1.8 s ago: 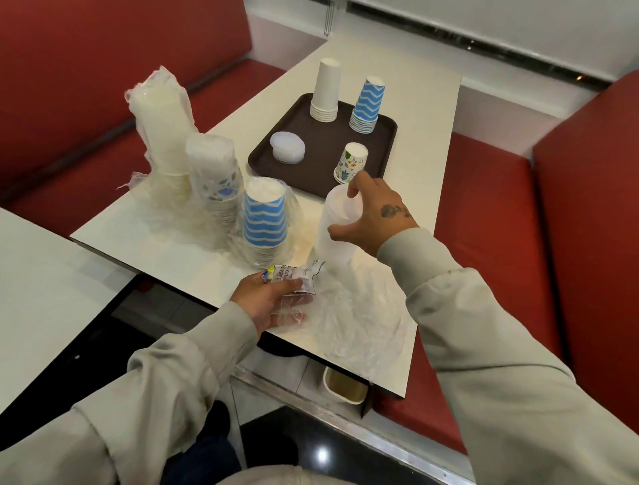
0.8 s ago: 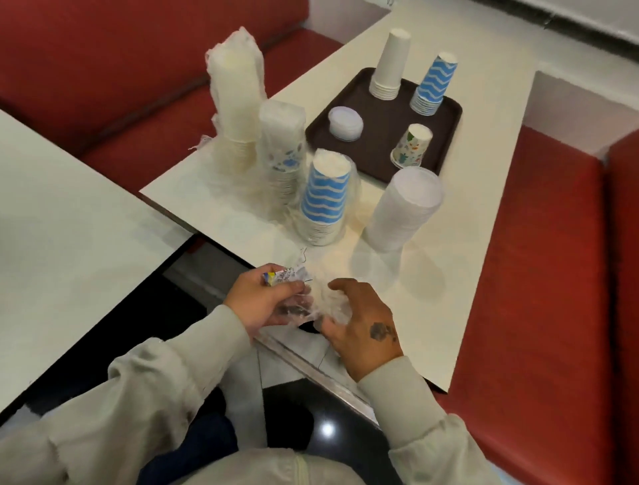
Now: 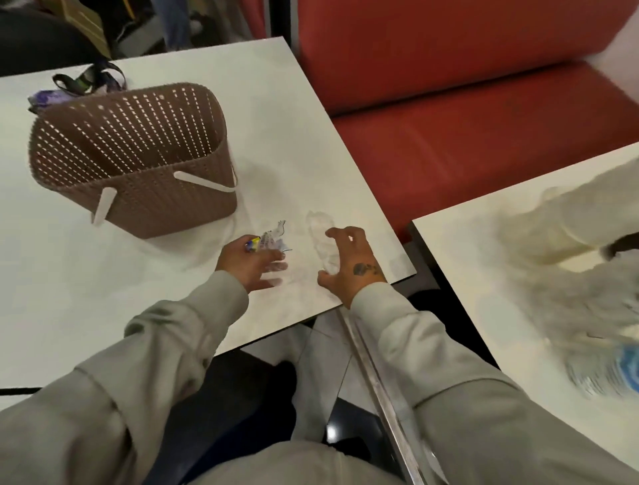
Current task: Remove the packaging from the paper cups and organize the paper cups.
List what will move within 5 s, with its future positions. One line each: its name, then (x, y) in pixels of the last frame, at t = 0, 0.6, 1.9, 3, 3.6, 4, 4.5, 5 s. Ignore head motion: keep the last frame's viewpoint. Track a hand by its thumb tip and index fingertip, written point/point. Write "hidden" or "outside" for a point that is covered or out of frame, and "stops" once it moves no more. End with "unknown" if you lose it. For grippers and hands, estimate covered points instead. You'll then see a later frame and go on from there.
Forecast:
blue wave-patterned cup stack: (614, 370) (614, 370) (614, 370) (626, 386) (626, 372) (638, 377) outside outside
clear plastic wrapper with printed label: (295, 250) (291, 236) (336, 235) stops
clear plastic wrapper with yellow label: (607, 372) (607, 372) (607, 372) outside outside outside (629, 365) (586, 399)
left hand: (283, 259)/(274, 248) (265, 224)/(247, 196) (592, 366)/(601, 344) (581, 437)/(599, 356) (627, 457)/(612, 351) outside/(626, 354) outside outside
right hand: (321, 272)/(326, 233) (304, 255)/(319, 214) outside outside outside outside outside outside

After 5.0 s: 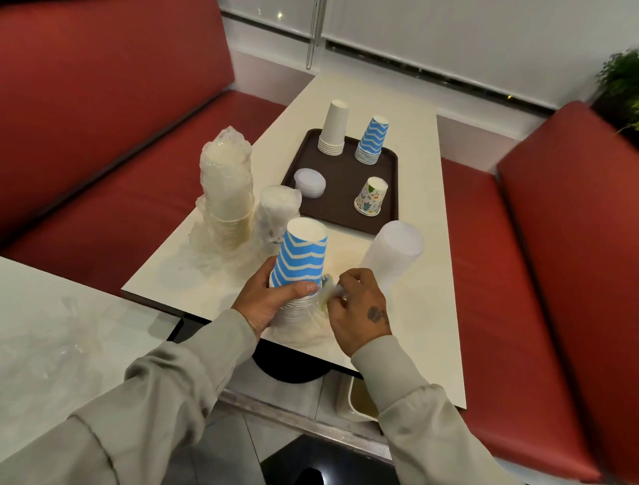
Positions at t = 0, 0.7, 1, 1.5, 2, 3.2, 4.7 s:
blue wave-patterned cup stack: (299, 266) (292, 271) (301, 272) (315, 266) (327, 259) (342, 245) (342, 245)
clear plastic wrapper with yellow label: (318, 305) (349, 337) (334, 359) (309, 345) (299, 335) outside outside
left hand: (317, 290)/(305, 262) (310, 285)/(297, 258) (317, 289)/(304, 262) (333, 288)/(314, 258) (319, 302)/(303, 267) outside (212, 302)/(210, 269)
right hand: (339, 297)/(337, 297) (385, 296)/(396, 316) (346, 313)/(354, 305) (299, 308)/(320, 277) (308, 293)/(342, 262) (1, 376)/(19, 318) (259, 276)/(272, 242)

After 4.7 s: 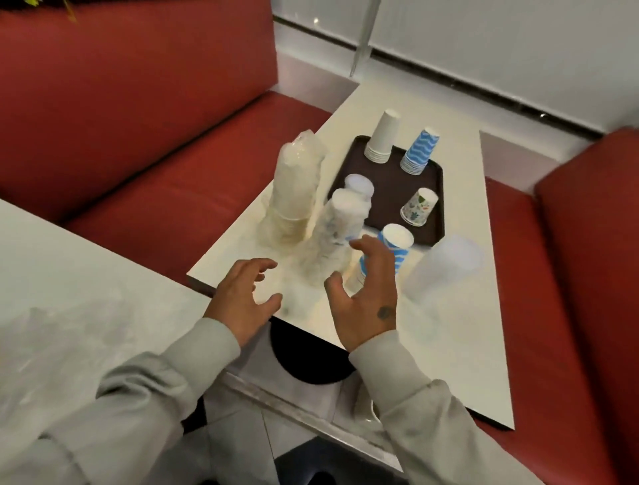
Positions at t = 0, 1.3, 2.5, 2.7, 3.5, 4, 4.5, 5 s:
floral paper cup stack: (333, 233) (316, 256) (320, 264) (318, 263) (310, 261) (307, 260) (312, 272) (298, 268)
thin whitish plastic bag: (335, 226) (316, 246) (330, 239) (328, 227) (311, 241) (313, 240) (329, 260) (318, 232)
left hand: (279, 295)/(278, 264) (335, 287)/(308, 244) (320, 240)/(330, 230) (326, 239)/(336, 211) (311, 304)/(284, 268) (314, 306)/(295, 270) (322, 316)/(310, 282) (321, 288)/(290, 256)
right hand: (335, 275)/(350, 244) (322, 219)/(323, 222) (316, 250)/(332, 237) (326, 238)/(340, 242) (341, 239)/(347, 235) (349, 239)/(356, 231) (356, 233)/(347, 235) (330, 236)/(339, 215)

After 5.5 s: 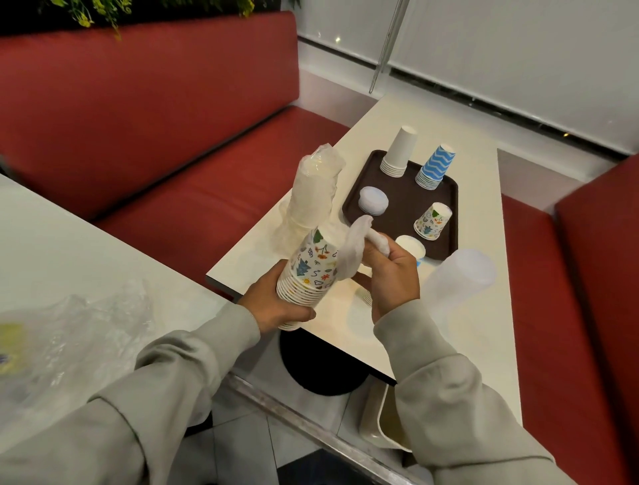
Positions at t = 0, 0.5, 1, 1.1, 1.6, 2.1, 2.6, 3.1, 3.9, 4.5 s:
floral paper cup stack: (310, 272) (310, 277) (302, 280) (304, 282) (309, 284) (274, 252) (142, 259) outside outside (223, 263)
thin whitish plastic bag: (357, 245) (359, 247) (349, 244) (356, 244) (369, 234) (319, 277) (250, 310) (181, 317) (130, 364) (115, 332)
left hand: (319, 315)/(305, 272) (317, 309)/(295, 262) (324, 305)/(307, 272) (323, 309)/(308, 273) (317, 320)/(319, 272) (289, 273)/(284, 241) (167, 269)/(151, 243) (44, 341)/(16, 321) (1, 341)/outside (247, 291)/(223, 251)
right hand: (359, 241)/(351, 234) (366, 242)/(353, 242) (358, 234)/(342, 241) (361, 236)/(345, 239) (344, 233)/(332, 237) (305, 271)/(304, 269) (239, 293)/(253, 280) (170, 311)/(177, 285) (87, 374)/(77, 346) (214, 323)/(237, 276)

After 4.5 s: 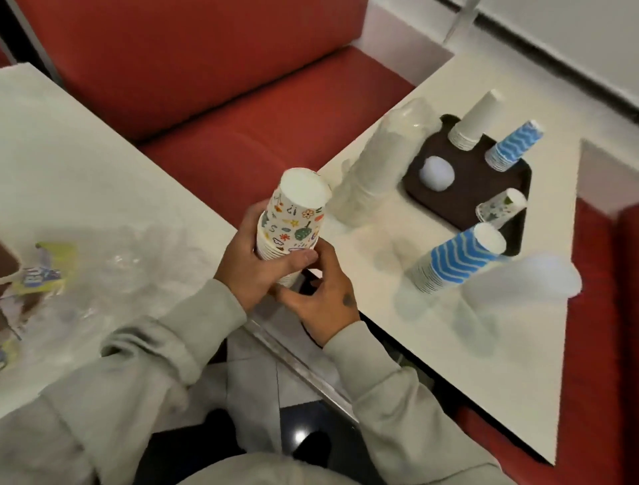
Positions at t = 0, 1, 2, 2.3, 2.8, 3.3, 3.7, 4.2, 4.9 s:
floral paper cup stack: (292, 222) (449, 263) stops
white paper cup stack: (379, 167) (379, 167) (369, 170) (365, 175) (375, 153) (397, 141) (392, 129) (373, 168) (337, 160)
translucent plastic sleeve bag: (385, 158) (385, 158) (371, 162) (367, 166) (378, 143) (401, 125) (397, 113) (389, 135) (349, 124)
left hand: (314, 258)/(290, 208) (392, 288)/(399, 255) (359, 228)/(340, 181) (355, 226)/(340, 183) (360, 221)/(349, 173) (401, 201)/(383, 154) (408, 162)/(399, 140) (409, 150)/(405, 141) (363, 152)/(341, 116)
right hand: (271, 284)/(299, 237) (399, 311)/(425, 309) (377, 134)/(395, 105) (377, 134)/(391, 113) (401, 85)/(415, 69) (454, 15)/(431, 63) (419, 30)/(449, 1) (413, 70)/(412, 61) (372, 185)/(366, 190)

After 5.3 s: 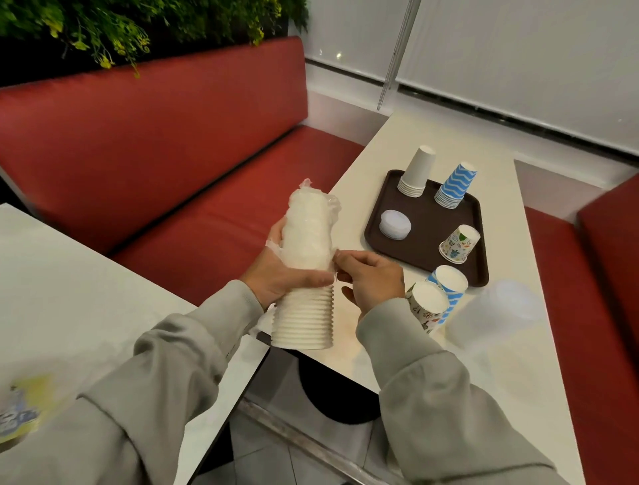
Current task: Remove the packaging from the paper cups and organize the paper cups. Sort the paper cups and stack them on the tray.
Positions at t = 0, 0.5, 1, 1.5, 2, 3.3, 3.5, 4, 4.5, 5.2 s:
white paper cup stack: (306, 270) (306, 245) (312, 257) (336, 274) (340, 263) (334, 260) (334, 260) (331, 259) (331, 238) (412, 151)
translucent plastic sleeve bag: (308, 235) (305, 222) (318, 210) (286, 206) (145, 364) (150, 396) (150, 396) (150, 396) hidden hidden
left hand: (337, 291)/(302, 219) (331, 264)/(289, 195) (334, 231)/(315, 190) (268, 173)/(264, 185) (132, 311)/(130, 320) (192, 297)/(157, 254) (239, 288)/(219, 244) (332, 319)/(314, 268) (331, 300)/(310, 258) (405, 195)/(388, 156)
right hand: (334, 251)/(333, 259) (283, 319)/(313, 279) (292, 320)/(320, 281) (296, 326)/(338, 289) (298, 306)/(342, 282) (310, 294)/(363, 261) (311, 286)/(364, 251) (311, 270)/(341, 252) (313, 244)/(342, 229) (446, 98)/(455, 106)

